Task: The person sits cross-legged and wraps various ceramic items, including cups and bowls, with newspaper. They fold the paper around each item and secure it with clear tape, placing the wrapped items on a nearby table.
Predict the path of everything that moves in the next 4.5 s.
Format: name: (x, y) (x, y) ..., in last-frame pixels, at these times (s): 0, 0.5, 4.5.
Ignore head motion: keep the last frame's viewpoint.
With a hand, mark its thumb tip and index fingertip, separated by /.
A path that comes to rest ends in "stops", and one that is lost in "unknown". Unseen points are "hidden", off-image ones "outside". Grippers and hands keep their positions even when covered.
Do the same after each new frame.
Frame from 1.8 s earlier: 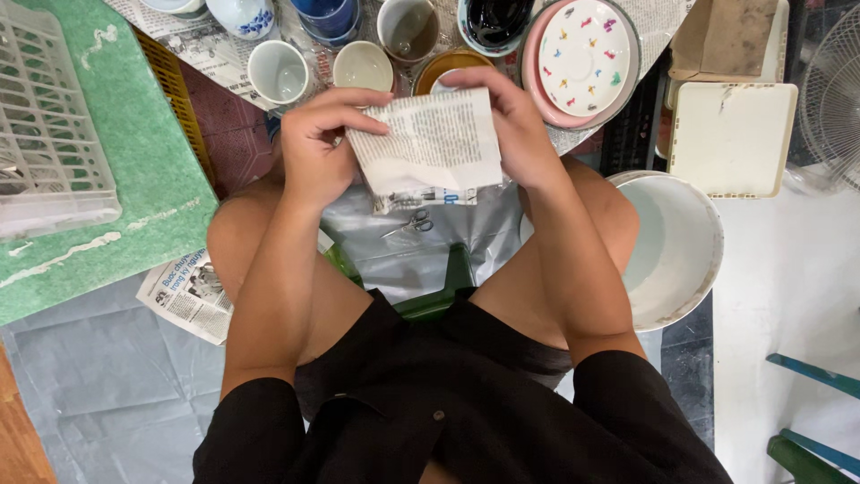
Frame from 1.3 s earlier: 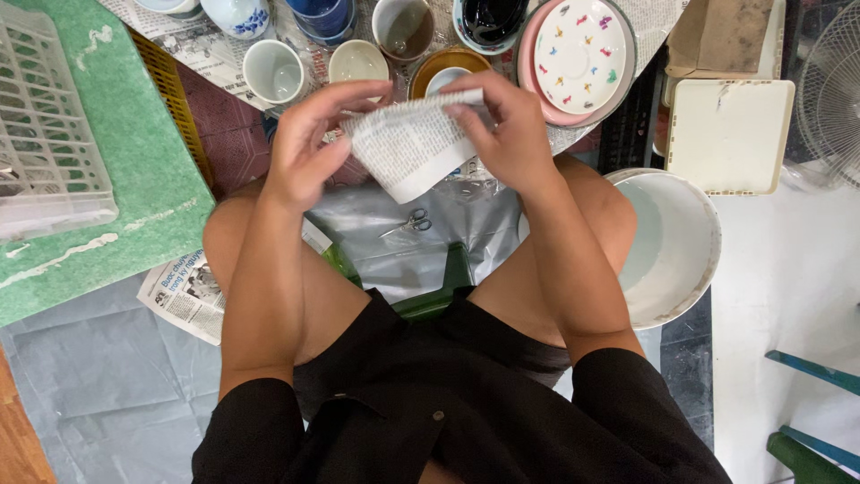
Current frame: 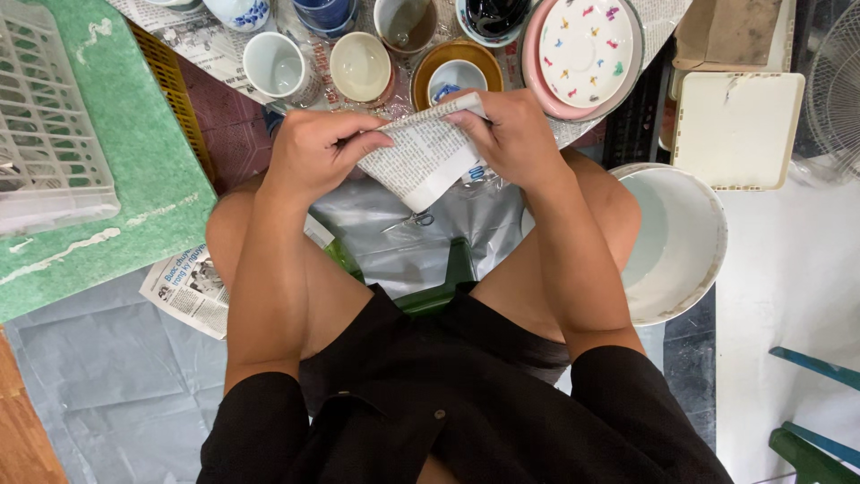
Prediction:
text-covered newspaper piece: (422, 152) (444, 134) hidden
left hand: (388, 137)/(382, 126) (330, 98)/(333, 86) (429, 132)/(437, 93)
right hand: (447, 115)/(441, 101) (478, 98)/(474, 93) unknown

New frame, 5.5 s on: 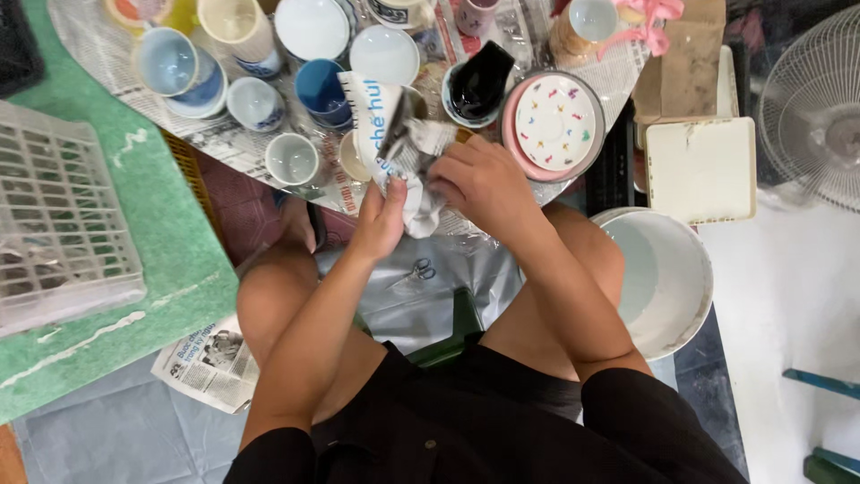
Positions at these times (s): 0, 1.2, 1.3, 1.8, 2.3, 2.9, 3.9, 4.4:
newspaper sheet with blue headline and photo: (399, 148) (340, 145) (335, 147) (371, 126) (382, 131) (393, 140) (434, 164) (400, 193)
small white saucer: hidden (405, 168) (408, 168) (540, 105) (548, 104) (554, 104) (538, 109) (538, 109)
left hand: (393, 178)/(403, 161) (371, 190)/(385, 207) (369, 186)/(383, 203) (301, 155)/(314, 132) (305, 152)/(326, 138) (330, 151)/(346, 164) (399, 183)/(382, 134) (334, 144)/(340, 148)
right hand: (432, 191)/(432, 166) (432, 162)/(444, 151) (443, 153)/(452, 151) (569, 86)/(566, 93) (568, 96)/(578, 100) (578, 96)/(594, 86) (465, 148)/(465, 121) (459, 151)/(461, 122)

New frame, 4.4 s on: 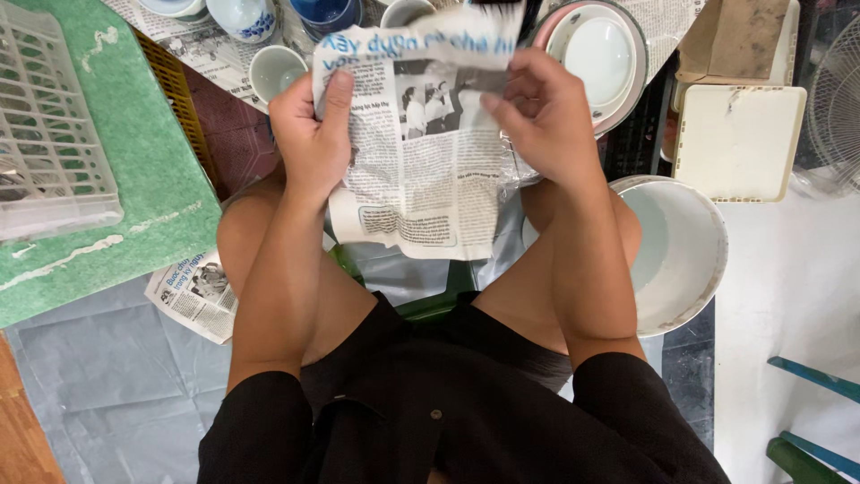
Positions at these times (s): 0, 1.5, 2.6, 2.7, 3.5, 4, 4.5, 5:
newspaper sheet with blue headline and photo: (419, 141) (461, 134) (395, 100) (400, 102) (419, 110) (428, 138) (421, 136) (427, 208)
left hand: (350, 76)/(356, 82) (373, 128)/(365, 119) (315, 68)/(300, 38) (339, 71)/(338, 57) (351, 79)/(348, 70) (341, 97)/(349, 104) (333, 122)/(339, 85) (377, 186)/(412, 145)
right hand: (490, 98)/(496, 63) (486, 122)/(487, 98) (473, 87)/(474, 83) (473, 84)/(472, 68) (494, 74)/(506, 67) (530, 77)/(518, 66) (498, 97)/(534, 32) (486, 158)/(483, 84)

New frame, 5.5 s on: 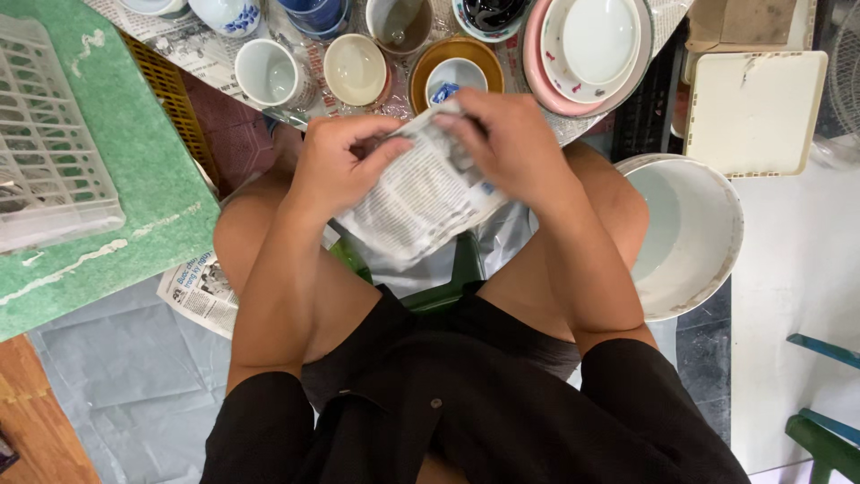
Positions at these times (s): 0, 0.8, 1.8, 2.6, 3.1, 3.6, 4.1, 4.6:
newspaper sheet with blue headline and photo: (423, 188) (451, 177) (422, 146) (422, 133) (424, 134) (285, 106) hidden hidden
left hand: (408, 146)/(405, 128) (437, 168)/(427, 152) (345, 118)/(364, 125) (382, 112)/(375, 104) (379, 117)/(383, 107) (225, 126)/(217, 115) unknown
right hand: (443, 121)/(448, 119) (468, 99)/(480, 67) (474, 127)/(461, 121) (446, 105)/(444, 74) (467, 69)/(462, 63) (421, 115)/(412, 70) (272, 320)/(254, 293) (301, 321)/(282, 305)

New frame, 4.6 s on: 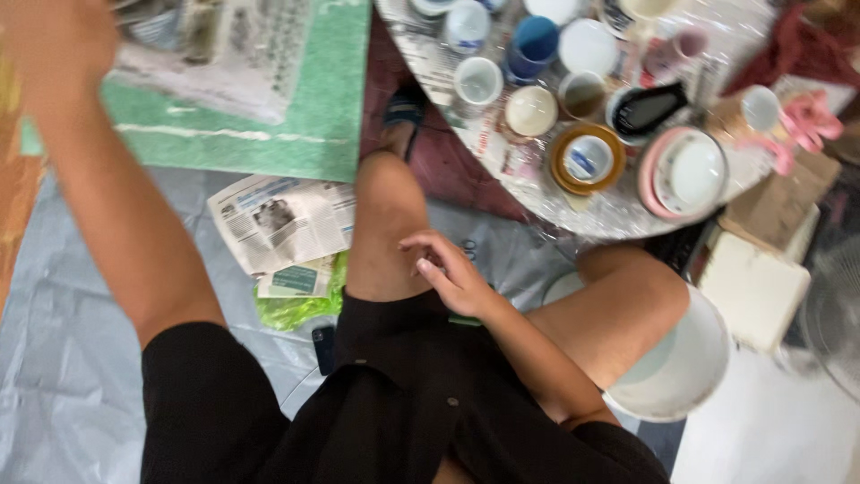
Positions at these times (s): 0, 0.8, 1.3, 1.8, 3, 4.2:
newspaper sheet with red and blue lettering: hidden hidden outside hidden (593, 131) (601, 126)
left hand: outside (610, 168)/(652, 152) (614, 171)/(650, 144) (596, 109)/(609, 63) (553, 117)/(559, 100) (542, 86)/(563, 112)
right hand: (421, 262)/(407, 243) (736, 71)/(742, 51) (657, 1)/outside unknown

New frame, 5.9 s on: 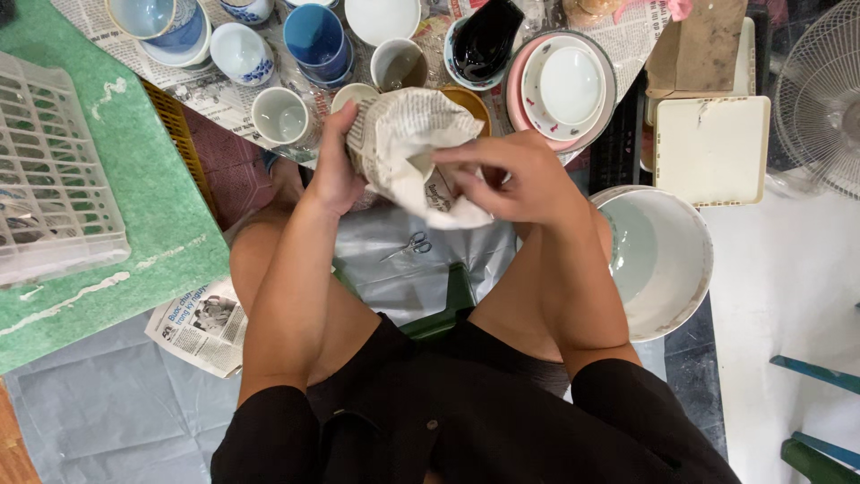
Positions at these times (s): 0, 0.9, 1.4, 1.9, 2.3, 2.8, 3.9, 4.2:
newspaper sheet with red and blue lettering: (410, 141) (340, 91) (366, 140) (384, 154) (413, 151) (421, 111) (371, 101) (415, 143)
small cream ceramic cup: (419, 164) outside outside outside outside hidden hidden hidden
left hand: (344, 103)/(398, 107) (298, 118)/(323, 96) (321, 98)/(345, 83) (340, 96)/(363, 83) (352, 95)/(373, 85) (407, 135)/(353, 52) (303, 79)/(310, 79) (368, 96)/(365, 87)
right hand: (463, 177)/(441, 168) outside/(600, 7) unknown

